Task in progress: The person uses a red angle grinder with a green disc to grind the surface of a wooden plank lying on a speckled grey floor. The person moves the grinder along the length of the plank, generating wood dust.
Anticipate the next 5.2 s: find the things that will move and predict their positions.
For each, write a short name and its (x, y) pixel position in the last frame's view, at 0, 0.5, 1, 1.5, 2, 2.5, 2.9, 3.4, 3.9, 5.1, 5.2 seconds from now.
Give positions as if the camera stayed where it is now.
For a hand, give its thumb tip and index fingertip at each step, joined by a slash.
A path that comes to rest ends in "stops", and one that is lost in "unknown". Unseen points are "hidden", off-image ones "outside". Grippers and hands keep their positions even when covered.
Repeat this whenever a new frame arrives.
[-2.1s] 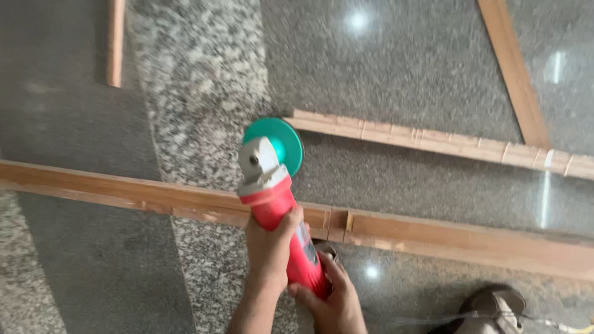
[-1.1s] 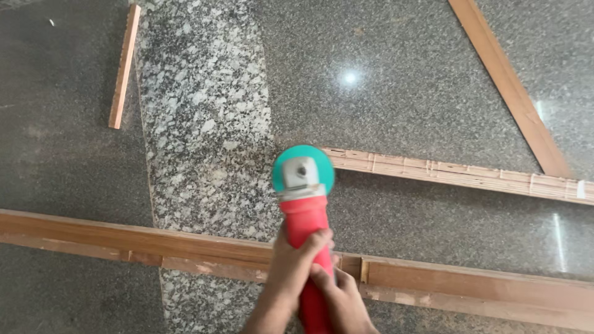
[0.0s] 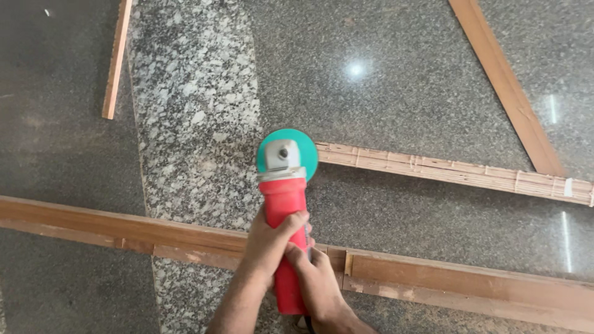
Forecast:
red angle grinder with green disc: (286, 210) (312, 220) (297, 210) (301, 212) (290, 219) (296, 217) (311, 215) (300, 213) (323, 224) (260, 208) (271, 203)
left hand: (303, 213)/(297, 204) (330, 229)/(321, 216) (315, 215)/(308, 205) (319, 220)/(311, 211) (310, 227)/(303, 220) (318, 227)/(311, 220) (334, 225)/(325, 217) (322, 221)/(314, 213) (347, 235)/(335, 220) (274, 206)/(274, 204) (284, 205)/(283, 203)
right hand: (289, 245)/(279, 253) (315, 254)/(301, 255) (300, 243)/(287, 251) (304, 246)/(291, 255) (292, 255)/(284, 264) (298, 252)/(286, 260) (314, 255)/(301, 261) (308, 253)/(294, 261) (328, 262)/(314, 271) (268, 244)/(265, 249) (280, 239)/(273, 242)

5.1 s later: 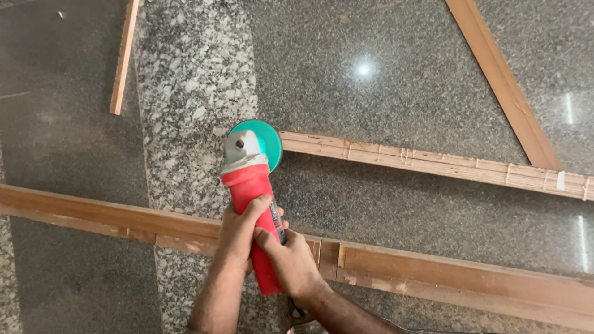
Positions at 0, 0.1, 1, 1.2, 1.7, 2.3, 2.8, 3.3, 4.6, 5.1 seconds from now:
red angle grinder with green disc: (252, 199) (263, 195) (263, 210) (279, 212) (263, 202) (263, 201) (291, 211) (301, 207) (328, 217) (261, 219)
left hand: (265, 197)/(266, 196) (275, 196)/(275, 195) (278, 210)/(279, 212) (297, 218)/(292, 211) (277, 202)/(276, 202) (279, 203)/(277, 200) (309, 220)/(302, 213) (319, 217)/(313, 210) (351, 226)/(340, 216) (278, 229)/(281, 224)
right hand: (259, 233)/(257, 239) (270, 228)/(265, 232) (268, 246)/(262, 252) (282, 249)/(274, 256) (270, 235)/(263, 245) (271, 238)/(265, 247) (292, 249)/(283, 257) (303, 243)/(290, 247) (329, 257)/(317, 265) (278, 261)/(287, 253)

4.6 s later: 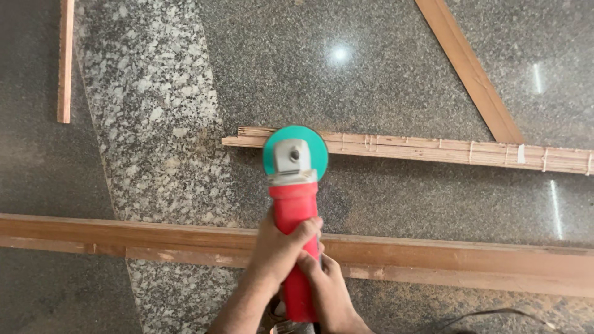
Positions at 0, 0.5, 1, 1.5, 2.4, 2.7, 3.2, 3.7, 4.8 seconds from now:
red angle grinder with green disc: (296, 213) (224, 223) (182, 253) (209, 226) (231, 206) (243, 212) (266, 210) (278, 212) (304, 228)
left hand: (317, 221)/(308, 211) (240, 233)/(246, 226) (191, 251)/(199, 243) (226, 224)/(223, 213) (247, 209)/(247, 208) (260, 218)/(258, 212) (284, 220)/(277, 208) (300, 220)/(291, 209) (330, 237)/(316, 221)
right hand: (301, 254)/(291, 262) (244, 265)/(258, 254) (265, 200)/(273, 148) (245, 216)/(262, 216) (248, 233)/(236, 264) (258, 240)/(240, 266) (281, 241)/(257, 251) (292, 243)/(270, 259) (322, 262)/(300, 264)

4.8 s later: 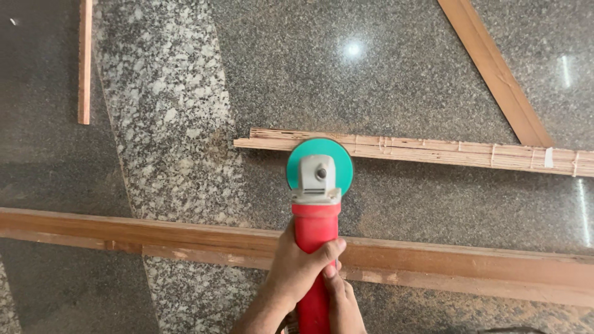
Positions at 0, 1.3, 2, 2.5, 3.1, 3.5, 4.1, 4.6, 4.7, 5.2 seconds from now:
red angle grinder with green disc: (316, 232) (332, 218) (329, 218) (342, 220) (339, 221) (349, 220) (367, 224) (323, 220) (342, 224) (330, 219)
left hand: (342, 244)/(328, 226) (356, 232)/(345, 212) (359, 228)/(345, 214) (373, 233)/(358, 213) (369, 231)/(355, 216) (380, 234)/(362, 215) (396, 239)/(378, 217) (351, 226)/(340, 218) (372, 236)/(358, 221) (358, 229)/(345, 217)
right hand: (333, 265)/(311, 266) (347, 251)/(318, 248) (347, 252)/(320, 261) (358, 250)/(331, 247) (356, 255)/(329, 252) (363, 251)/(330, 255) (380, 255)/(355, 250) (337, 252)/(315, 262) (355, 258)/(331, 264) (346, 252)/(323, 272)

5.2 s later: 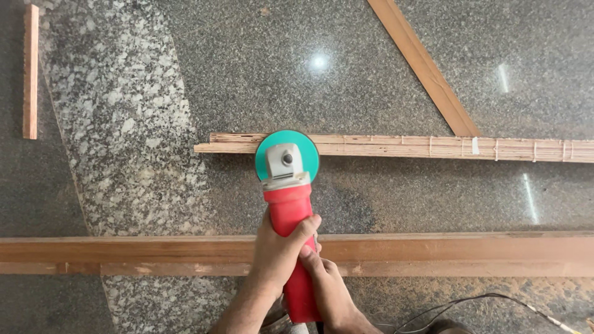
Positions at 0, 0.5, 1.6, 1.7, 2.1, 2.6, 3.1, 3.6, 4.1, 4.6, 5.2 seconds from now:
red angle grinder with green disc: (291, 216) (297, 216) (323, 211) (329, 215) (347, 214) (372, 223) (292, 218) (331, 221) (379, 220) (406, 214) (367, 213)
left hand: (314, 221)/(303, 213) (323, 222)/(312, 216) (349, 206)/(340, 207) (358, 213)/(345, 211) (376, 215)/(360, 210) (405, 229)/(386, 218) (312, 212)/(306, 212) (361, 226)/(350, 222) (411, 225)/(389, 214) (446, 219)/(428, 207) (405, 207)/(386, 201)
right hand: (309, 248)/(289, 271) (312, 248)/(290, 268) (347, 238)/(323, 266) (351, 242)/(325, 270) (365, 242)/(338, 256) (383, 251)/(356, 249) (314, 246)/(297, 270) (349, 250)/(324, 263) (392, 249)/(360, 249) (421, 243)/(389, 246) (393, 240)/(363, 246)

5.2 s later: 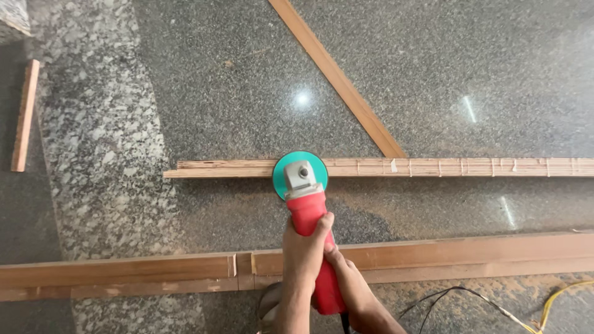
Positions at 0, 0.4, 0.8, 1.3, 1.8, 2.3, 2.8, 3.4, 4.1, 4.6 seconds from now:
red angle grinder with green disc: (309, 222) (355, 224) (330, 226) (311, 227) (332, 218) (339, 225) (361, 226) (368, 227) (361, 225) (358, 226)
left hand: (332, 212)/(321, 209) (373, 214)/(354, 210) (352, 218)/(339, 215) (333, 217)/(325, 222) (355, 209)/(344, 211) (363, 219)/(350, 217) (389, 225)/(371, 217) (394, 221)/(379, 219) (390, 219)/(378, 219) (388, 221)/(378, 224)
right hand: (334, 245)/(313, 254) (370, 249)/(350, 252) (357, 254)/(335, 265) (334, 251)/(318, 275) (351, 244)/(330, 266) (355, 251)/(335, 271) (371, 253)/(347, 261) (384, 253)/(361, 270) (381, 249)/(359, 273) (377, 254)/(357, 274)

